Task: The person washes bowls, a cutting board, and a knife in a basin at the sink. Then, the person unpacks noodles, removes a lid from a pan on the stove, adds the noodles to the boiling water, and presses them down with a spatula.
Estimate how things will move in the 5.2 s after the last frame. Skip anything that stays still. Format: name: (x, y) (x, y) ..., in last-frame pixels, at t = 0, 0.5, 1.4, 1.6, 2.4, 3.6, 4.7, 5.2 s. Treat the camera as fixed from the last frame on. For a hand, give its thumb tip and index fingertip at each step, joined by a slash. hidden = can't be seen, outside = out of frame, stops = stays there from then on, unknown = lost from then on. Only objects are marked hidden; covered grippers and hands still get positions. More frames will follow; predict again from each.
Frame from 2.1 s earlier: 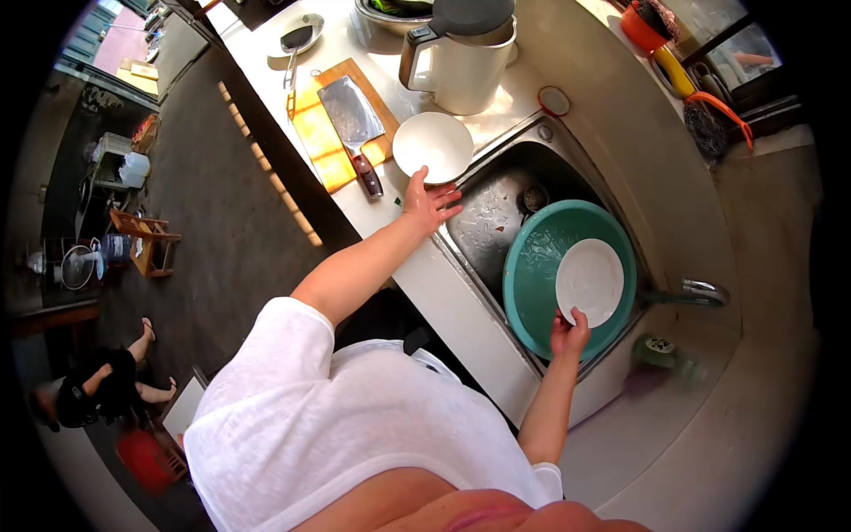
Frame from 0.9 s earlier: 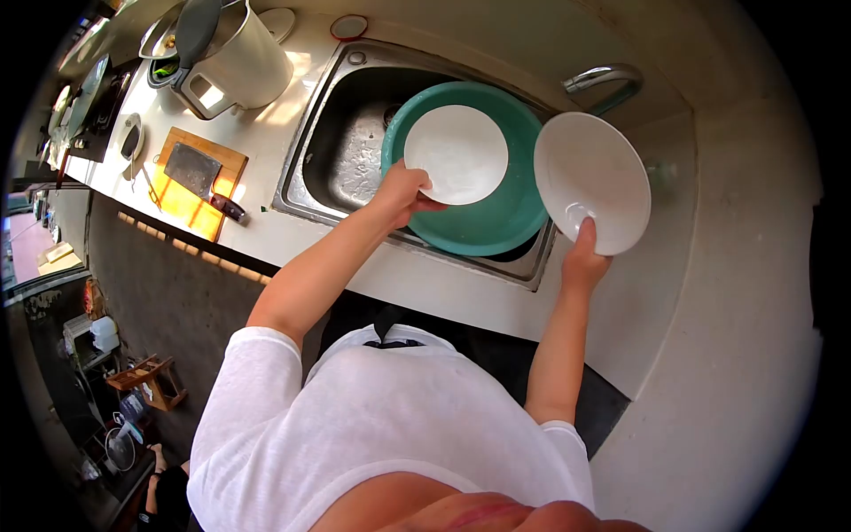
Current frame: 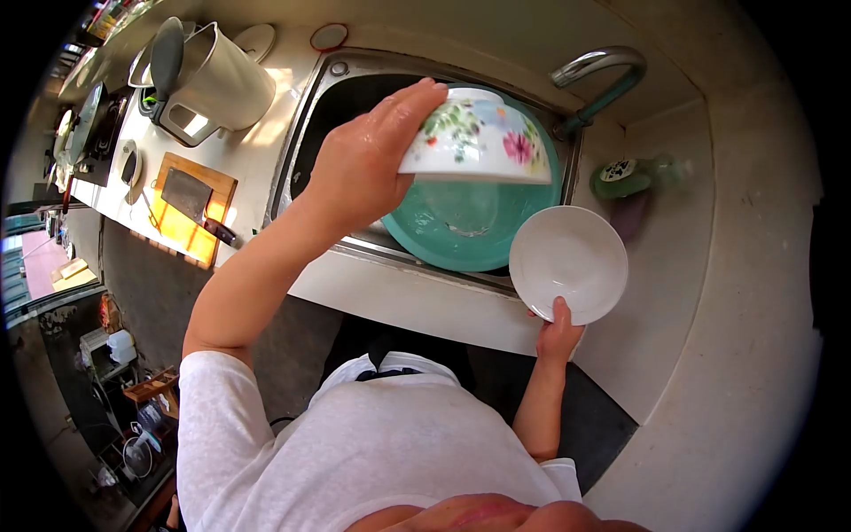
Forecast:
white bowl with floral outside: (475, 138) (495, 195) (485, 151) (489, 153) (491, 183) (488, 175) (287, 239) (221, 250)
shallow white plate: (569, 265) (530, 168) (475, 149) (477, 150) (476, 177) (471, 179) (299, 237) (239, 203)
left hand: (402, 146)/(429, 90) (453, 179)/(462, 154) (455, 155)/(453, 150) (459, 156)/(454, 152) (463, 186)/(459, 180) (468, 201)/(478, 149) (269, 273)/(274, 263) (195, 255)/(203, 238)
right hand: (561, 298)/(573, 278) (525, 215)/(522, 201) (617, 111)/(596, 108) (616, 126)/(600, 123) (625, 128)/(613, 124) unknown

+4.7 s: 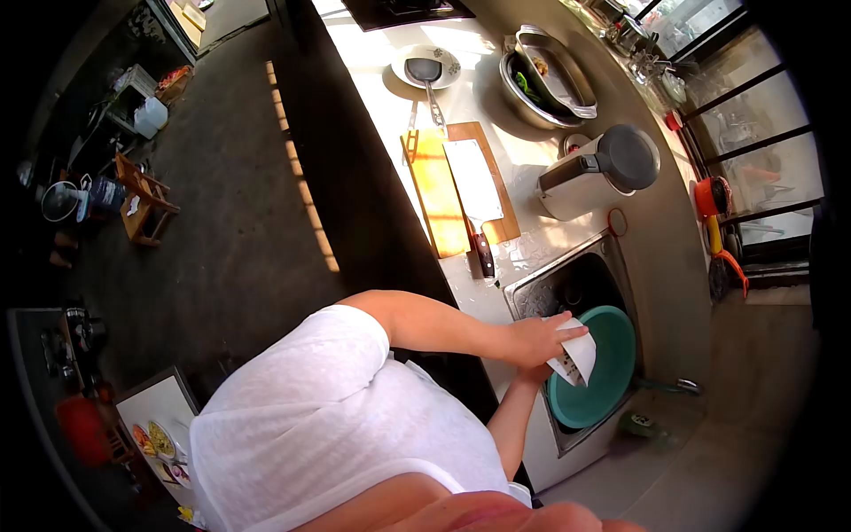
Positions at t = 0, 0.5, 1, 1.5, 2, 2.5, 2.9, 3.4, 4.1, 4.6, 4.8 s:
white bowl with floral outside: (574, 352) (525, 302) (361, 169) (360, 99) (384, 91) (394, 83) stops
shallow white plate: (561, 347) (541, 278) (376, 166) (376, 107) (375, 102) (384, 98) stops
wooden cutting board: (459, 189) (459, 189) (459, 189) (459, 189) (459, 189) (459, 189) (459, 189) (459, 191) (504, 260) (591, 343) (579, 357)
cleaver with dark red handle: (475, 193) (475, 193) (475, 193) (475, 193) (475, 193) (474, 197) (467, 200) (477, 206) (551, 298) (578, 442) (577, 445)
metal spatula: (428, 85) (428, 85) (428, 85) (432, 86) (458, 74) stops
left hand: (546, 356)/(547, 350) (510, 280)/(512, 270) (345, 150)/(352, 161) (346, 96)/(349, 108) (363, 89)/(364, 100) (369, 82)/(372, 93) (355, 90)/(350, 97) (427, 137)/(418, 134) (461, 194)/(474, 200) (583, 346)/(585, 337) (575, 360)/(574, 351)

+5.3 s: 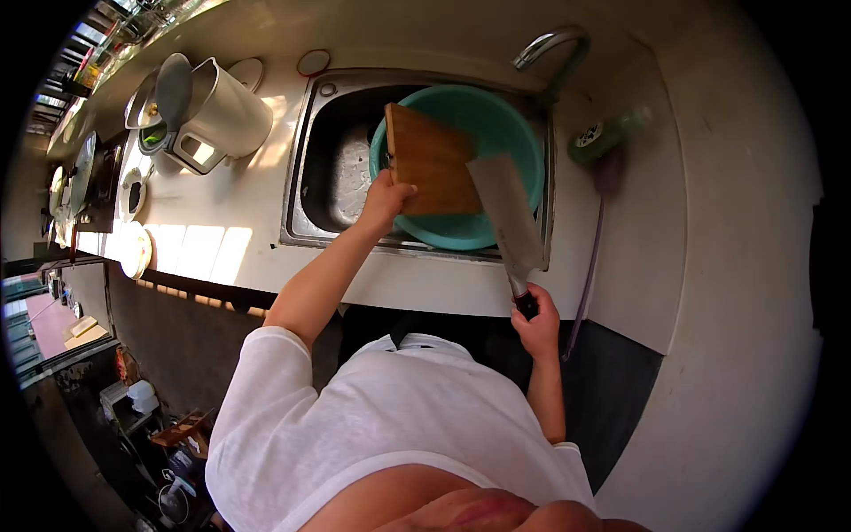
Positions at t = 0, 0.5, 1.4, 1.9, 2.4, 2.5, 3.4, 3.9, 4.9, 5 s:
wooden cutting board: (433, 162) (433, 178) (419, 171) (419, 171) (419, 171) (419, 171) (419, 171) (419, 171) hidden hidden
cleaver with dark red handle: (508, 221) (495, 151) (473, 196) (473, 196) (473, 196) (473, 196) hidden hidden hidden hidden
printed noodle package: hidden hidden hidden outside outside outside outside outside (141, 475) (140, 472)
left hand: (411, 189)/(407, 178) (405, 206)/(400, 223) (428, 217)/(431, 207) (366, 301)/(372, 265) (219, 379)/(216, 363) (213, 386)/(211, 370) (154, 426)/(147, 428) (184, 491)/(182, 500) (149, 477)/(149, 483) (153, 478)/(150, 482)
right hand: (516, 311)/(525, 288) (499, 220)/(510, 207) (479, 243)/(487, 234) (433, 275)/(444, 238) (236, 322)/(223, 289) (239, 305)/(228, 274) (230, 288)/(222, 266) (176, 350)/(173, 334) (121, 347)/(120, 340) (118, 366)/(115, 360)

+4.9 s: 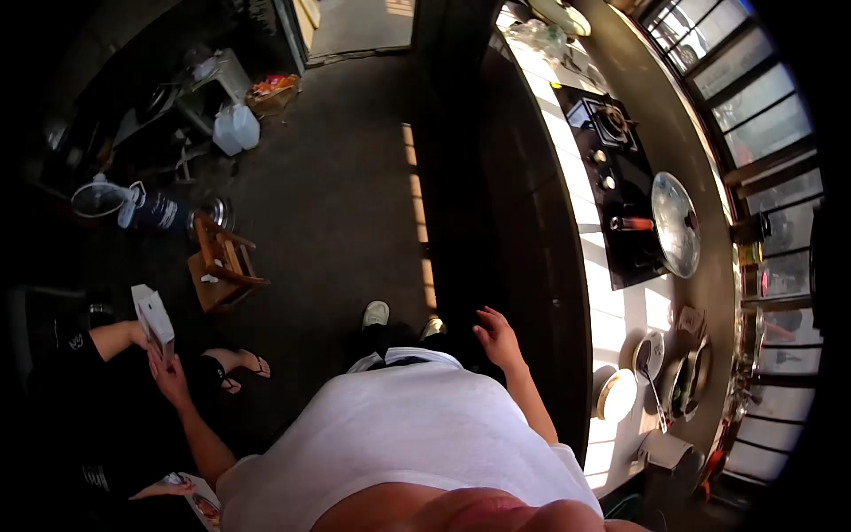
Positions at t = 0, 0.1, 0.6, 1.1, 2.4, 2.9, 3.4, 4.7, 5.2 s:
printed noodle package: (154, 323) (157, 312) (178, 272) (182, 209) (417, 229) (445, 277) (448, 297) (425, 272) (404, 260)
bundle of dry noodles: hidden hidden hidden hidden hidden hidden hidden (467, 267) (438, 259)
left hand: (171, 353)/(153, 347) (171, 351)/(152, 341) (185, 323)/(173, 299) (226, 274)/(212, 229) (353, 280)/(424, 281) (398, 287)/(444, 304) (414, 294)/(450, 307) (387, 282)/(424, 290) (382, 255)/(414, 273)
right hand: (476, 328)/(479, 312) (426, 306)/(427, 284) (204, 328)/(190, 308) (253, 261)/(242, 213) (500, 258)/(491, 234) (483, 335)/(482, 307) (458, 349)/(459, 329) (495, 341)/(497, 328) (456, 290)/(443, 244)

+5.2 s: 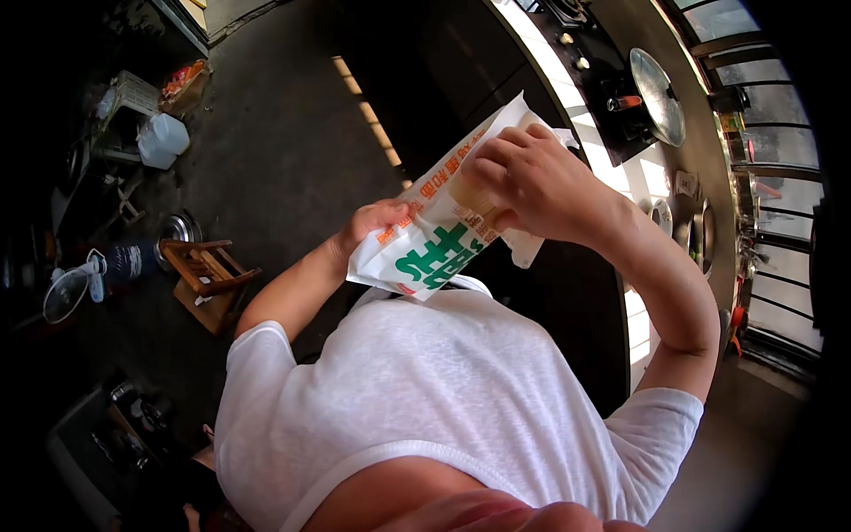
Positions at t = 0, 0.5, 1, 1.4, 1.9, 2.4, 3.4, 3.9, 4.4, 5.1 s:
printed noodle package: (452, 206) (460, 207) (456, 193) (465, 176) (499, 104) (506, 33) (513, 17) stops
bundle of dry noodles: (476, 190) (493, 191) (527, 163) (552, 114) (631, 119) (668, 153) (647, 91) (695, 140) (735, 161) (700, 117)
glass pan lid with knob: (657, 97) (657, 97) (657, 97) (657, 97) (657, 97) (657, 97) (657, 97) (656, 95) (651, 90) outside
left hand: (405, 204)/(442, 211) (418, 201)/(455, 208) (415, 191)/(464, 195) (414, 169)/(457, 172) (476, 86)/(504, 86) (500, 23)/(514, 28) (537, 2)/outside (671, 97)/(671, 85) (673, 89)/(670, 77) outside
right hand: (505, 218)/(480, 172) (501, 202)/(486, 187) (527, 167)/(515, 157) (585, 108)/(569, 97) (675, 142)/(677, 128) (690, 176)/(692, 162) (673, 117)/(677, 109) (715, 168)/(718, 161) (754, 188)/(756, 179) (720, 140)/(720, 136)

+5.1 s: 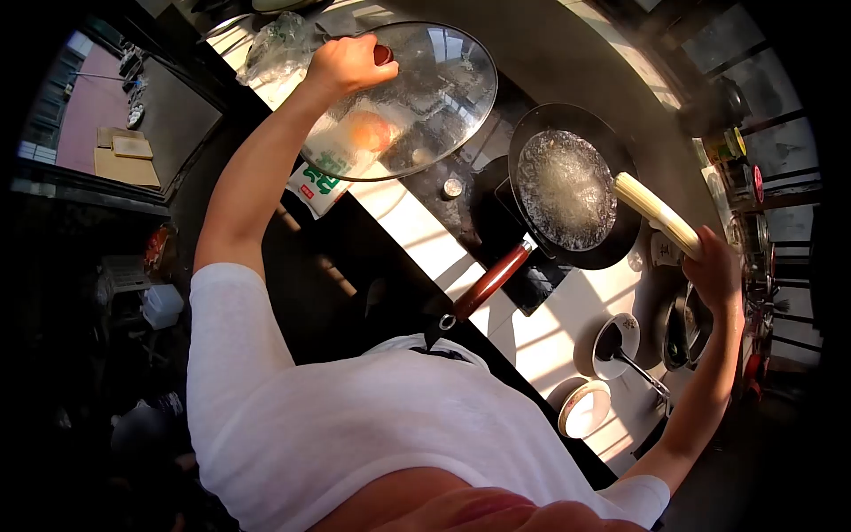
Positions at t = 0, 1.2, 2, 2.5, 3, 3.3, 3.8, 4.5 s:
bundle of dry noodles: (661, 215) (635, 524) outside (609, 516) (629, 472) (633, 422) (550, 202) (597, 71)
glass pan lid with knob: (396, 101) (628, 381) (621, 410) (612, 412) (635, 430) stops
left hand: (388, 63)/(364, 51) (661, 399)/(653, 418) (624, 417)/(627, 430) (584, 430)/(588, 436) (599, 489)/(607, 476) (641, 437)/(655, 427) (557, 153)/(555, 158) (585, 13)/(591, 29)
right hand: (695, 256)/(697, 243) outside outside outside/(607, 530) (623, 495)/(628, 489) (629, 447)/(636, 434) (588, 298)/(589, 280) (627, 200)/(627, 180)

